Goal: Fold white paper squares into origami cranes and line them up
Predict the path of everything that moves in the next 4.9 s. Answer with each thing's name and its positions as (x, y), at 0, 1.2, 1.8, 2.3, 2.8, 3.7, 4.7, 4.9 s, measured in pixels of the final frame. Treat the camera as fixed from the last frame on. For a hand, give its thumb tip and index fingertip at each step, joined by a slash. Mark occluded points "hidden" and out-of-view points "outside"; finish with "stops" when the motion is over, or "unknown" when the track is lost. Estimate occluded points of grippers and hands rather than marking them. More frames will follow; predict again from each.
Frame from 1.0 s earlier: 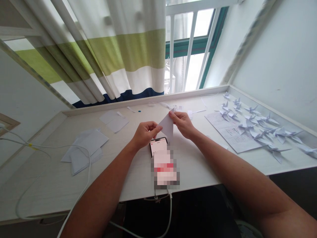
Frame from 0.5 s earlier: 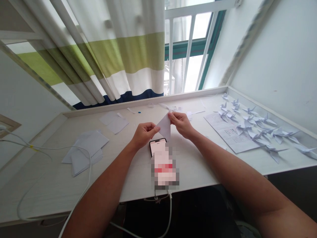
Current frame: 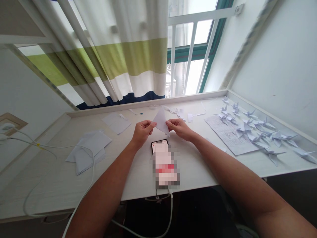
white paper square: (161, 122) (157, 116) (155, 122) (153, 124) (156, 119) (159, 121) (162, 126) (162, 128)
left hand: (158, 123)/(155, 129) (156, 121)/(153, 129) (162, 124)/(158, 129) (162, 127)/(158, 132) (161, 128)/(157, 134) (157, 124)/(156, 127) (152, 122)/(156, 121) (155, 121)/(155, 123)
right hand: (165, 121)/(167, 130) (163, 123)/(165, 130) (158, 128)/(155, 130) (164, 124)/(161, 136) (165, 121)/(160, 133) (164, 122)/(165, 126) (172, 121)/(168, 120) (172, 120)/(167, 123)

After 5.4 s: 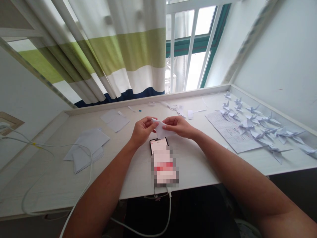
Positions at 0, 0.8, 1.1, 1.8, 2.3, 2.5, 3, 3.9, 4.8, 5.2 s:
white paper square: (160, 128) (166, 127) (166, 125) (167, 126) (167, 128) (167, 128) (169, 129) stops
left hand: (160, 122)/(158, 121) (166, 129)/(162, 129) (167, 127)/(165, 132) (168, 130)/(165, 132) (167, 130)/(163, 134) (167, 130)/(164, 133) (167, 128)/(166, 130) (169, 127)/(167, 130) (169, 130)/(167, 133) (169, 131)/(167, 131)
right hand: (162, 126)/(161, 127) (164, 119)/(162, 119) (165, 117)/(163, 117) (165, 116)/(165, 117) (165, 115)/(166, 118) stops

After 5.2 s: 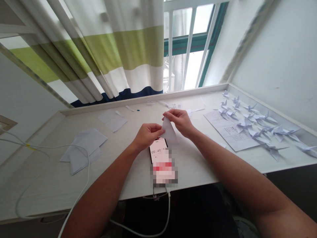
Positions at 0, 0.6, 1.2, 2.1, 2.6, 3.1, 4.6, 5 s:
white paper square: (169, 130) (166, 131) (163, 130) (162, 125) (162, 126) (162, 125) (154, 118) (153, 116)
left hand: (167, 130)/(166, 130) (165, 125)/(164, 130) (161, 123)/(161, 129) (162, 124)/(160, 128) (162, 125)/(160, 127) (163, 125)/(160, 128) (153, 116)/(152, 120) (150, 114)/(150, 119)
right hand: (164, 112)/(165, 116) (160, 117)/(162, 124) (160, 118)/(164, 126) (160, 118)/(165, 125) (160, 119)/(164, 126) (159, 119)/(164, 126) (163, 119)/(169, 127) (166, 111)/(176, 122)

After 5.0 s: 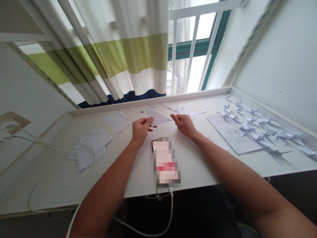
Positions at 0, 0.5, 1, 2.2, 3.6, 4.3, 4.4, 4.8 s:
white paper square: (157, 118) (159, 114) (158, 115) (161, 116) (163, 121) stops
left hand: (154, 115)/(153, 120) (155, 114)/(155, 117) (155, 114)/(157, 118) (159, 119)/(159, 114) (161, 119)/(161, 118) (157, 115)/(157, 122) (157, 116)/(156, 123) (157, 116)/(154, 124)
right hand: (170, 113)/(179, 124) (165, 119)/(166, 106) (163, 121)/(161, 115) (169, 113)/(167, 119) (167, 119)/(166, 121) (167, 114)/(169, 123) (168, 113)/(170, 123) (170, 111)/(170, 120)

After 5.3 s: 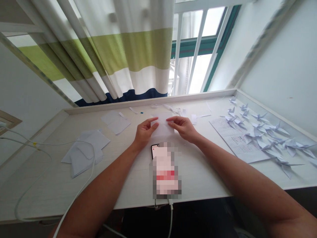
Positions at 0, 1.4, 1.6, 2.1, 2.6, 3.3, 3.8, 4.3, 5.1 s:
white paper square: (162, 127) (163, 124) (163, 124) (163, 128) (163, 130) (164, 131) (164, 132) stops
left hand: (159, 123)/(158, 119) (160, 125)/(156, 119) (160, 125)/(157, 122) (161, 125)/(158, 124) (160, 126)/(158, 127) (161, 124)/(159, 130) (162, 126)/(159, 129) (163, 127)/(160, 131) (163, 127)/(160, 132)
right hand: (168, 122)/(166, 121) (167, 122)/(166, 121) (167, 122)/(167, 122) (168, 123)/(167, 124) (167, 125)/(168, 125) (169, 122)/(170, 127) (168, 125)/(168, 127) (168, 127)/(168, 129) (167, 126)/(170, 131)

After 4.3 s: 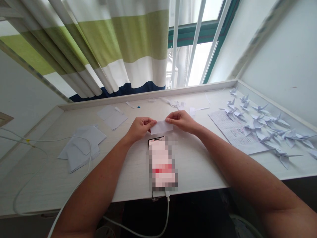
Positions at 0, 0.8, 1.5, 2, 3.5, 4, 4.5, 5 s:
white paper square: (161, 128) (163, 128) (161, 126) (161, 127) (164, 119) (162, 119) stops
left hand: (160, 121)/(157, 125) (160, 121)/(157, 126) (159, 120)/(157, 124) (159, 121)/(158, 123) (159, 118)/(152, 110) (157, 116)/(148, 106) (159, 119)/(156, 113) (156, 118)/(155, 117)
right hand: (165, 120)/(165, 122) (164, 120)/(168, 125) (165, 121)/(164, 124) (162, 121)/(162, 125) (165, 113)/(160, 116) (166, 116)/(166, 101) (165, 117)/(164, 112) (164, 116)/(165, 117)

